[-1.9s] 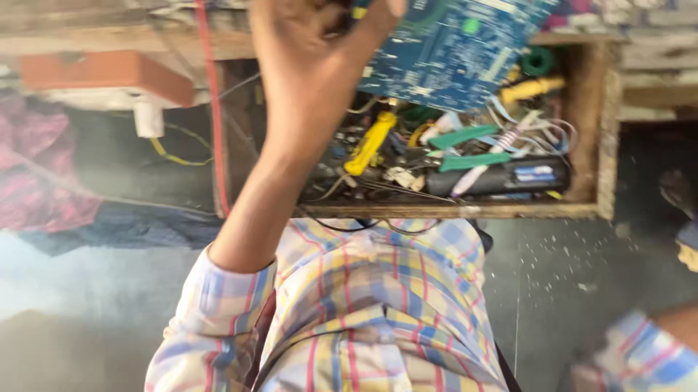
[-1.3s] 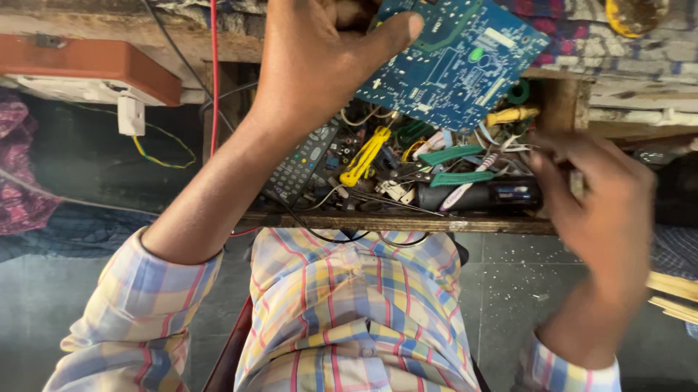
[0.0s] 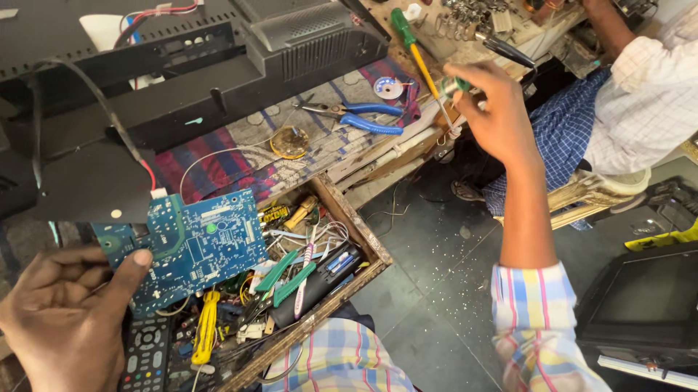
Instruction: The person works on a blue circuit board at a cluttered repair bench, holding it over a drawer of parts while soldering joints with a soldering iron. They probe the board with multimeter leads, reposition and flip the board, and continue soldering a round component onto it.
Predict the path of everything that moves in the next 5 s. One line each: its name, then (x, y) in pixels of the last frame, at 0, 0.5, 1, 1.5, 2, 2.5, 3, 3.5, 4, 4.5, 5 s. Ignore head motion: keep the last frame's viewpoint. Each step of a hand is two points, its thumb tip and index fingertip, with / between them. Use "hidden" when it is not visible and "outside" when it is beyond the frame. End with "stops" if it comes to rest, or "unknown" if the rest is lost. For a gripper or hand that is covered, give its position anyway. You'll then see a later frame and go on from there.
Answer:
green solder wire spool: (454, 85) (439, 62) (435, 58) stops
soldering iron with black handle: (496, 46) (496, 46) (496, 46) (496, 46) (496, 46) (501, 51) (529, 45) (504, 113) stops
right hand: (453, 99)/(444, 70) (443, 71)/(439, 52) (458, 74)/(442, 55) (447, 72)/(445, 55) (444, 70)/(450, 56) (502, 65)/(504, 65) (554, 47)/(548, 54) (537, 120)/(527, 130) (527, 120)/(518, 130) stops

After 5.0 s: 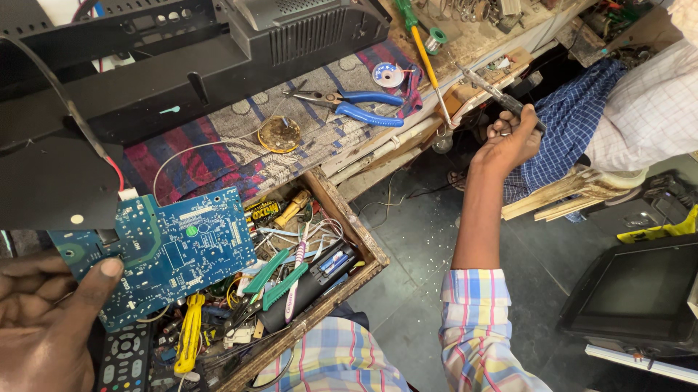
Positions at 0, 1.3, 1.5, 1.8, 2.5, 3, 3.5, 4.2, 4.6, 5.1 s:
blue circuit board: (162, 253) (164, 253) (165, 253) (170, 250) (167, 252) (165, 253) (177, 241) (159, 248) (143, 264) (136, 274)
soldering iron with black handle: (503, 98) (500, 100) (500, 102) (484, 118) (501, 79) (504, 80) (427, 127) (247, 236) (241, 236) (235, 239)
left hand: (105, 263)/(74, 250) (109, 265)/(71, 254) (109, 266)/(73, 261) (112, 268)/(81, 265) (107, 265)/(75, 262) (108, 266)/(76, 261) (116, 260)/(96, 256) (117, 268)/(86, 261) (115, 278)/(76, 272) (109, 283)/(73, 279)
right hand: (533, 106)/(524, 116) (531, 108)/(523, 118) (531, 114)/(521, 122) (520, 127)/(504, 131) (527, 85)/(525, 80) (528, 85)/(529, 83) (492, 160)/(480, 156) (314, 219)/(306, 196) (309, 217)/(298, 196) (302, 219)/(294, 195)

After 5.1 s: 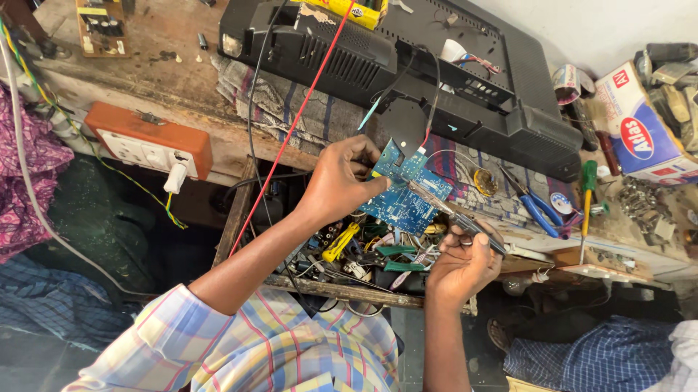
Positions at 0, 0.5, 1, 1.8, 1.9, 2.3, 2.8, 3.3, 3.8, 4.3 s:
soldering iron with black handle: (454, 216) (454, 216) (453, 216) (451, 216) (450, 220) (448, 222) (449, 219) (449, 217) (467, 217) outside
right hand: (484, 237)/(482, 222) (482, 239)/(482, 223) (481, 239)/(481, 222) (477, 240)/(478, 223) (474, 244)/(477, 226) (470, 248)/(475, 230) (475, 243)/(476, 226) (476, 240)/(476, 224) (496, 240)/(490, 225) outside

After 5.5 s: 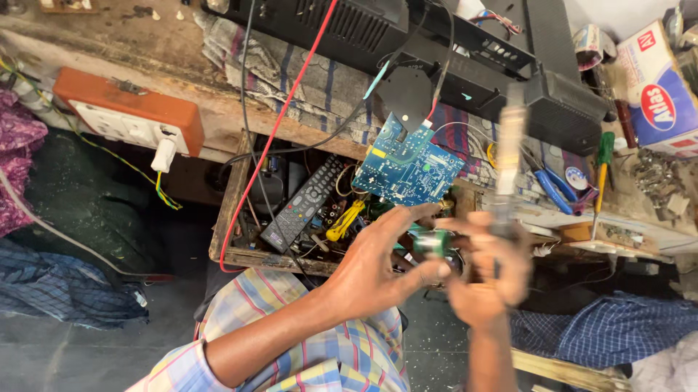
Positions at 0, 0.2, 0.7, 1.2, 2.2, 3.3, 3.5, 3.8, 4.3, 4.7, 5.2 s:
green solder wire spool: (432, 243) (404, 229) (375, 220) (346, 179) (358, 179) (362, 178) stops
soldering iron with black handle: (505, 191) (472, 179) (441, 159) (500, 159) (479, 165) stops
left hand: (443, 270)/(434, 205) (405, 250)/(407, 206) (372, 219)/(366, 219) (353, 164)/(351, 157) (361, 167)/(356, 161) stops
right hand: (440, 254)/(492, 234) (409, 241)/(450, 216) (408, 213)/(434, 193) (542, 186)/(534, 163) (519, 171)/(507, 163) (523, 167)/(503, 165) (525, 168)/(505, 165) (521, 170)/(506, 165) (520, 179)/(508, 171) stops

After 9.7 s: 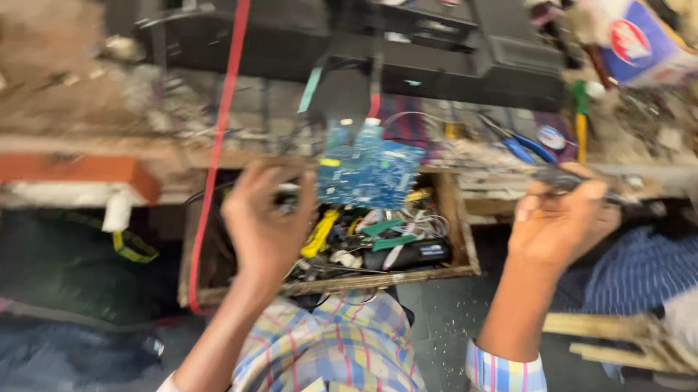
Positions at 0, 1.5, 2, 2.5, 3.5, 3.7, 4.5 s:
green solder wire spool: (286, 196) (178, 85) hidden hidden (104, 105) stops
black multimeter probe lead: hidden hidden hidden hidden (380, 324) (425, 319) (386, 255)
left hand: (302, 178)/(296, 173) (206, 103)/(161, 72) unknown

